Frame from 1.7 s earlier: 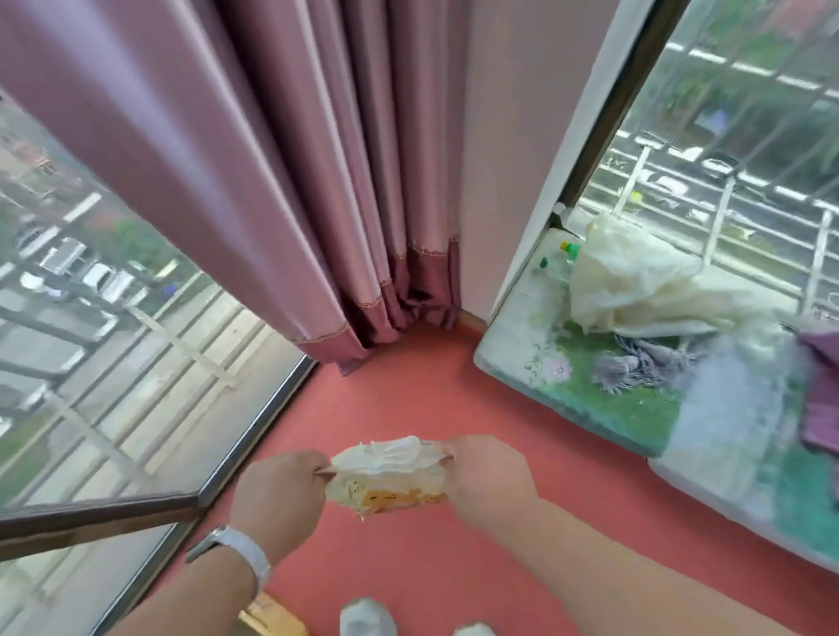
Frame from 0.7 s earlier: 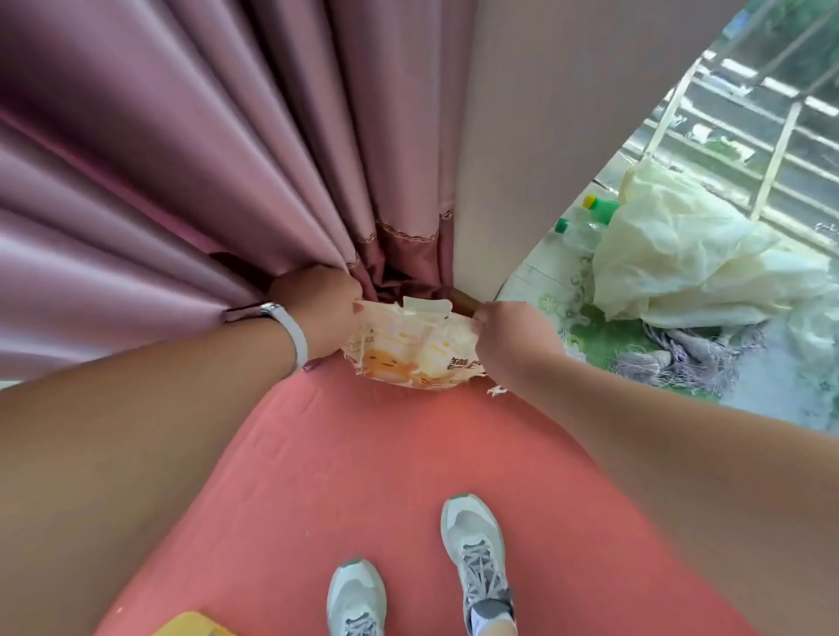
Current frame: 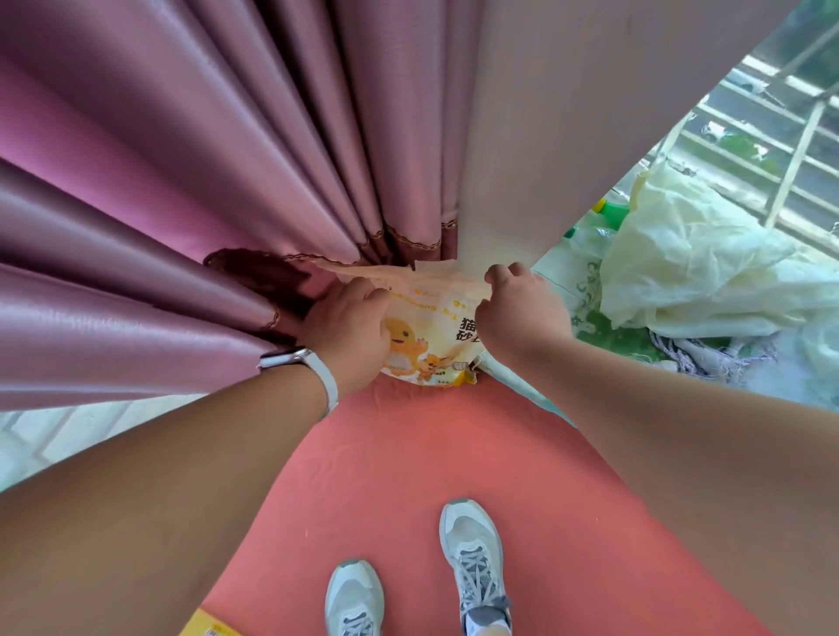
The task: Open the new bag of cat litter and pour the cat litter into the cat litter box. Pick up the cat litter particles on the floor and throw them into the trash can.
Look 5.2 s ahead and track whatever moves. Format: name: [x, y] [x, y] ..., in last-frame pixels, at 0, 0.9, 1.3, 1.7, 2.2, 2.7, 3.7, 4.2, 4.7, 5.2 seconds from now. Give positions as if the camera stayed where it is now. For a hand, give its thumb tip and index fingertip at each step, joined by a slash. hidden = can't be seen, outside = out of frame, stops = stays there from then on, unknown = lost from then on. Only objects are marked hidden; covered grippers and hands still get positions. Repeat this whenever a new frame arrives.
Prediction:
yellow and cream cat litter bag: [422, 328] [413, 368] [413, 368] [413, 368] [413, 368] [413, 368] [413, 368] [413, 368] hidden hidden

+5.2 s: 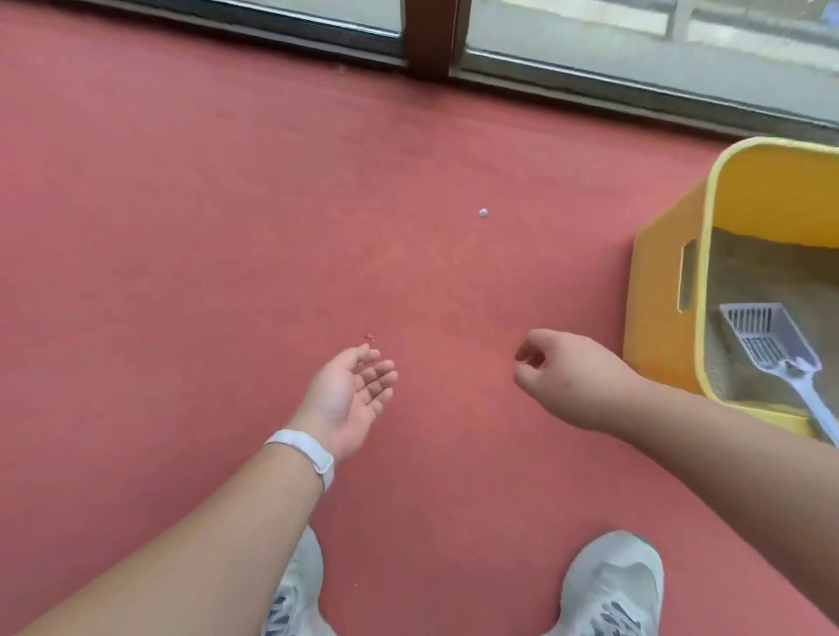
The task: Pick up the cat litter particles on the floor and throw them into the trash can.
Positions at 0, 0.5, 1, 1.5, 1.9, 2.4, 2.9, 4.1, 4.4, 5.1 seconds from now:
left hand: [367, 350]/[379, 357] [413, 331]/[427, 341] [443, 331]/[456, 341] [465, 331]/[475, 339] [499, 328]/[512, 332] [518, 349]/[521, 356] [544, 347]/[540, 356] [467, 335]/[469, 342] [432, 241]/[427, 248] [439, 219]/[438, 222]
right hand: [519, 362]/[517, 358] [493, 349]/[498, 347] [504, 311]/[511, 312] [495, 317]/[500, 321] [500, 330]/[498, 335] [527, 362]/[535, 352] [599, 414]/[598, 407] [552, 387]/[555, 392] [529, 311]/[526, 327] [502, 296]/[499, 312]

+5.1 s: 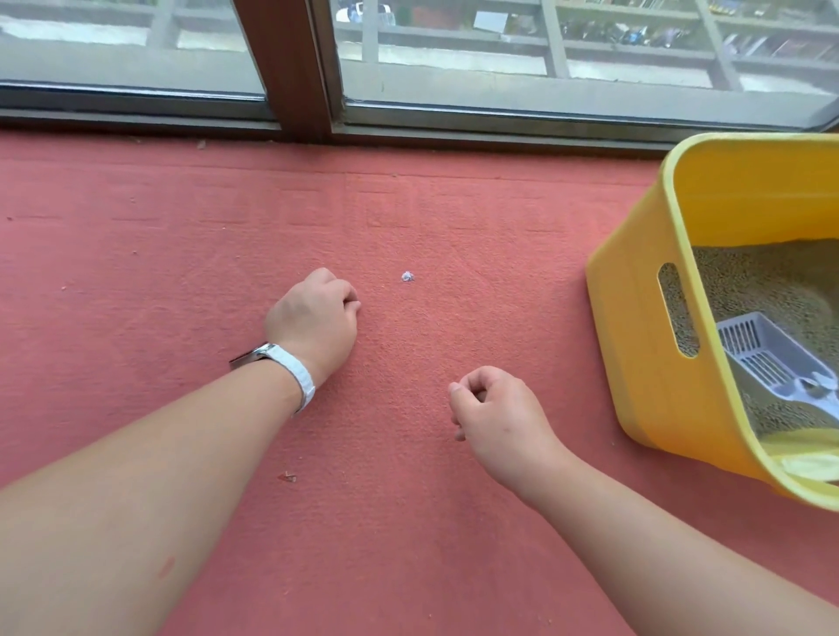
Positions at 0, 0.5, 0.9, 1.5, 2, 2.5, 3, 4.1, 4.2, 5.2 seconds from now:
left hand: [354, 297]/[353, 301] [356, 308]/[357, 314] [377, 345]/[376, 365] [261, 361]/[261, 373] [228, 329]/[231, 340] [113, 247]/[120, 253] [126, 243]/[132, 250] [283, 422]/[282, 435] [289, 452]/[287, 463] [245, 538]/[247, 549]
right hand: [454, 380]/[455, 403] [466, 394]/[464, 411] [464, 406]/[464, 423] [404, 384]/[391, 383] [381, 365]/[358, 367] [375, 367]/[357, 367] [314, 346]/[300, 345] [430, 441]/[439, 456] [439, 460]/[455, 470] [339, 469]/[352, 474]

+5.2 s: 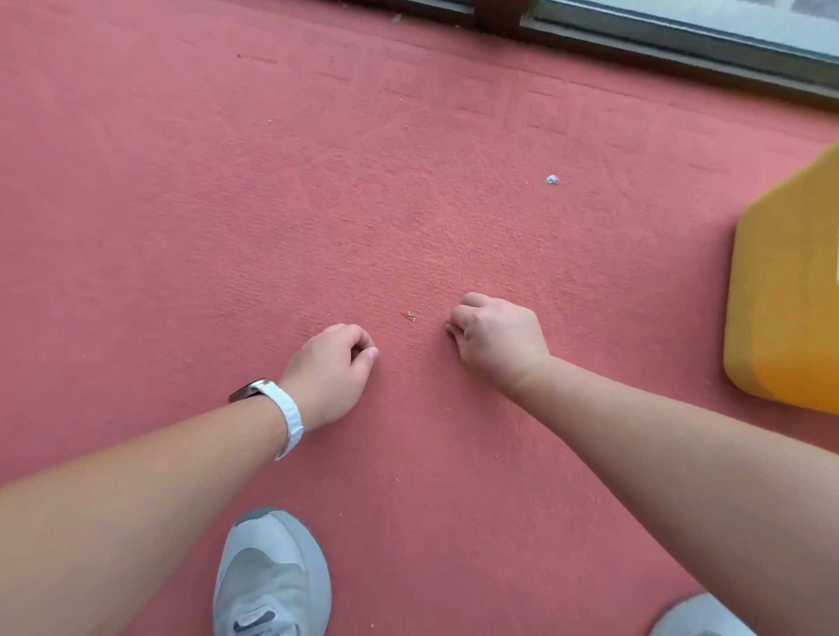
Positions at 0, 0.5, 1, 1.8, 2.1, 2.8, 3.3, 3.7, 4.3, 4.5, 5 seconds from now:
left hand: [371, 346]/[371, 355] [398, 344]/[397, 353] [620, 353]/[610, 354] [662, 388]/[648, 389] [699, 422]/[690, 431] [738, 456]/[738, 466] [804, 465]/[794, 468] [801, 474]/[791, 476] [814, 469]/[806, 473] [805, 465]/[787, 474] [712, 455]/[718, 466]
right hand: [452, 322]/[460, 331] [470, 323]/[460, 320] [673, 389]/[678, 404] [813, 477]/[803, 485] [829, 439]/[816, 439] outside/[831, 473] outside/[837, 553] [824, 529]/[811, 534] [834, 535]/[820, 535] outside outside/[827, 538]

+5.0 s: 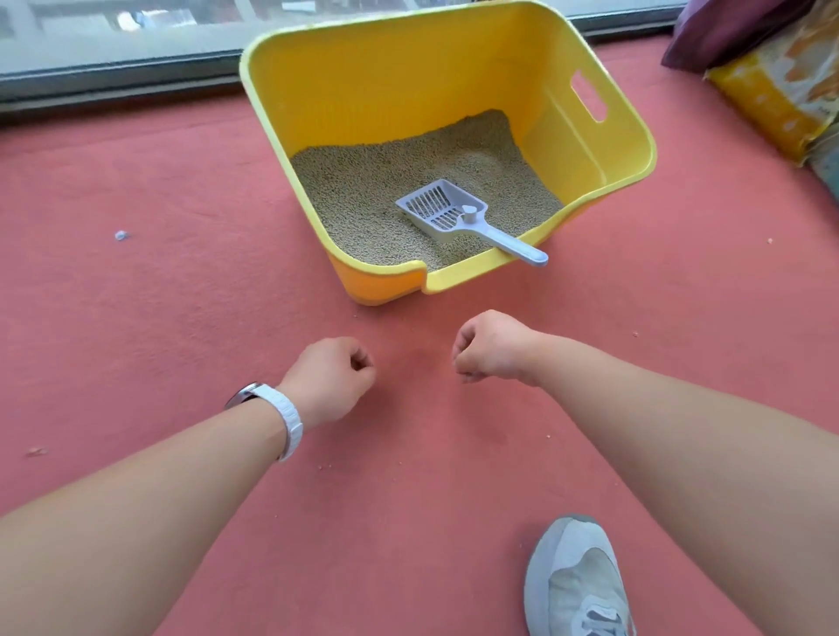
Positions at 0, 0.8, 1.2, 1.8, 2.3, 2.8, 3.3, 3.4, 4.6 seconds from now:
left hand: [368, 370]/[371, 376] [118, 213]/[122, 202] unknown
right hand: [468, 367]/[457, 370] [289, 375]/[263, 372] unknown

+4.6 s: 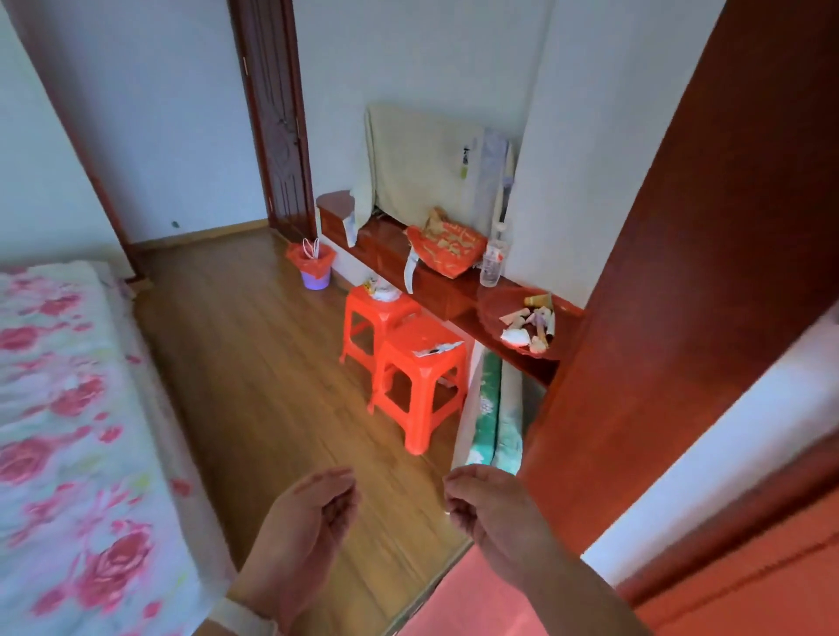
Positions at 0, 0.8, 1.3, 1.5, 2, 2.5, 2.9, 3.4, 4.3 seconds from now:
left hand: [354, 483]/[354, 476] [271, 271]/[272, 265] [238, 203]/[238, 197] [215, 196]/[216, 192] [161, 173]/[162, 170] [179, 148]/[180, 147] [215, 132]/[216, 131] [238, 146]/[239, 144] [282, 155]/[283, 157]
right hand: [445, 496]/[444, 490] [326, 282]/[324, 274] [288, 199]/[285, 193] [263, 199]/[260, 195] [202, 174]/[197, 170] [217, 159]/[215, 158] [243, 143]/[241, 139] [263, 155]/[263, 157] [295, 157]/[292, 157]

